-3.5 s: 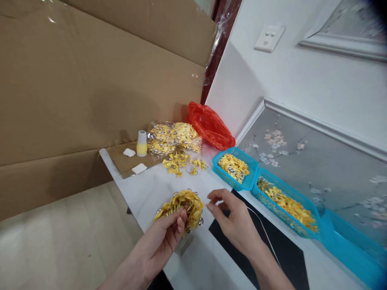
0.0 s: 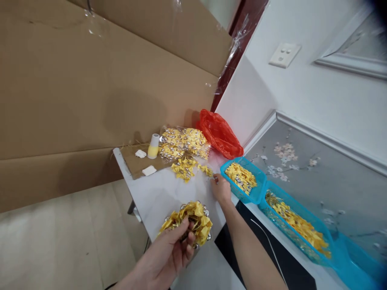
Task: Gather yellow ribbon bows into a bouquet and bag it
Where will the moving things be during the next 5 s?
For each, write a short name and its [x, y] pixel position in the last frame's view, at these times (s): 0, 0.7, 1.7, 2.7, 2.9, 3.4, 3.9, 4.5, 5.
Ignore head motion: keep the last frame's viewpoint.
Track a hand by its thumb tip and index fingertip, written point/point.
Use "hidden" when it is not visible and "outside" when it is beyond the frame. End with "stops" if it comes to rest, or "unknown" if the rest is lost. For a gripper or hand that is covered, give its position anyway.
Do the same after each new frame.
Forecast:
bunch of yellow ribbon bows: [190, 221] [193, 217] [192, 218] [188, 215] [187, 215] [191, 212] [187, 212] stops
yellow ribbon bow: [209, 173] [219, 190] hidden hidden hidden hidden hidden hidden hidden
yellow ribbon bow: hidden [209, 170] [209, 170] [209, 170] [207, 173] [223, 195] [206, 214] hidden hidden
left hand: [190, 221]/[192, 224] [193, 216]/[195, 215] [201, 223]/[200, 223] [186, 221]/[188, 214] [186, 219]/[188, 213] [191, 215]/[193, 207] [195, 219]/[196, 216] [196, 220]/[197, 215] [195, 222]/[196, 216]
right hand: [211, 176]/[212, 175] [229, 188]/[222, 188] [206, 236]/[196, 204] unknown

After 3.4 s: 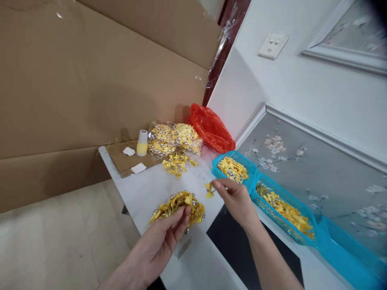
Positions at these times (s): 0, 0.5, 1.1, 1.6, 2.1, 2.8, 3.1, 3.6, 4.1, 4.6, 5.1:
yellow ribbon bow: [210, 189] [192, 209] hidden hidden hidden hidden hidden hidden hidden hidden hidden
yellow ribbon bow: [193, 163] [193, 163] [193, 163] [193, 163] [193, 163] [193, 163] [191, 164] [218, 193] hidden hidden hidden
left hand: [181, 211]/[183, 203] [185, 215]/[186, 211] [186, 216]/[188, 211] [186, 218]/[186, 212] [181, 216]/[184, 209] [175, 216]/[177, 210] [176, 216]/[178, 212] [179, 210]/[181, 205] [182, 213]/[183, 210] [180, 213]/[182, 209] [177, 216]/[179, 213]
right hand: [215, 183]/[210, 185] [198, 216]/[188, 213] [197, 215]/[186, 200] [197, 227]/[179, 202] [193, 222]/[183, 201] [195, 167]/[194, 165] [192, 164]/[193, 163] [225, 191]/[220, 190] [191, 213]/[181, 202] [197, 192]/[191, 185] [182, 174]/[180, 174]

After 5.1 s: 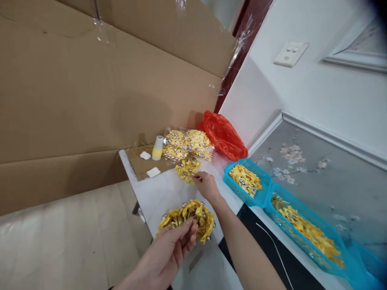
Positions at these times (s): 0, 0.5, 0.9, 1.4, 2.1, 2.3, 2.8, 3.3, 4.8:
bunch of yellow ribbon bows: [190, 218] [194, 215] [194, 214] [193, 215] [232, 239] [244, 243] [277, 263] [280, 266] [272, 260]
yellow ribbon bow: [191, 178] [223, 199] hidden hidden hidden hidden hidden hidden hidden
left hand: [191, 221]/[194, 219] [197, 219]/[199, 214] [198, 219]/[201, 215] [198, 219]/[200, 215] [246, 262]/[243, 264] [260, 281]/[264, 285] outside outside [275, 281]/[275, 276]
right hand: [195, 179]/[193, 179] [227, 190]/[226, 198] [212, 225]/[204, 224] [205, 228]/[198, 225] [254, 255]/[234, 237] [261, 265]/[243, 247] [279, 276]/[276, 261] [286, 283]/[285, 271] [286, 280]/[286, 273]

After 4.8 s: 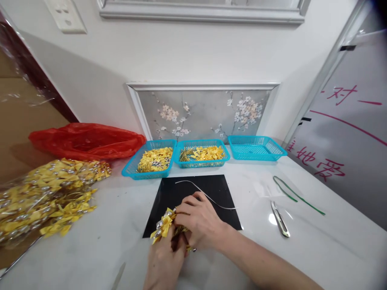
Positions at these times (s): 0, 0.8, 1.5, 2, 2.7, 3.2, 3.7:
bunch of yellow ribbon bows: [172, 227] [183, 233] [178, 233] [178, 230] [179, 230] [184, 230] [187, 227]
thin white tie wire: [206, 194] [206, 194] [191, 183] [204, 223] [201, 231] [202, 233] [205, 231]
left hand: [182, 237]/[184, 231] [183, 228]/[179, 233] [182, 228]/[179, 236] [189, 227]/[184, 234] [191, 230]/[187, 236] [195, 230]/[189, 237] [197, 232]/[192, 230]
right hand: [182, 230]/[179, 226] [181, 228]/[175, 219] [186, 181]/[188, 178] [207, 220]/[201, 227] [207, 237]/[205, 243] [208, 238]/[205, 244] [212, 235]/[210, 240]

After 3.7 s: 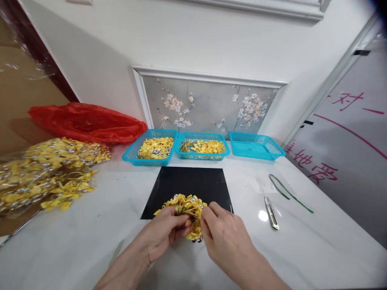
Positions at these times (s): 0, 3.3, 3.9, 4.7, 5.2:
bunch of yellow ribbon bows: [183, 212] [196, 213] [197, 216] [198, 216] [201, 215]
thin white tie wire: [199, 217] hidden [211, 229] [215, 228] [220, 223]
left hand: [192, 217]/[188, 214] [207, 217]/[200, 219] [207, 216]/[209, 218] [209, 220]/[211, 217] [213, 222]/[212, 224]

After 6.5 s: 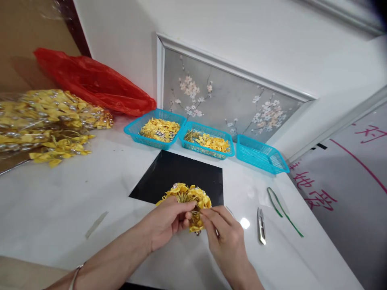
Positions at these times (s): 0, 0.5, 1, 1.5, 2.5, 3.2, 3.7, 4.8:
bunch of yellow ribbon bows: [188, 203] [190, 202] [190, 201] [190, 202] [193, 205] [196, 206] [197, 207] [201, 210]
thin white tie wire: [204, 212] [211, 210] [211, 210] [209, 208] [212, 212] [214, 218] [213, 215] [217, 217]
left hand: [198, 202]/[195, 205] [201, 202]/[200, 204] [203, 201]/[202, 203] [205, 205]/[201, 208] [204, 209]/[201, 208] [207, 211]/[205, 211] [210, 211]/[206, 214] [211, 205]/[211, 212]
right hand: [209, 216]/[200, 214] [216, 219]/[207, 223] [218, 220]/[209, 228] [212, 216]/[207, 223] [212, 215]/[204, 218] [219, 221]/[216, 230] [217, 218]/[212, 228] [217, 218]/[210, 214]

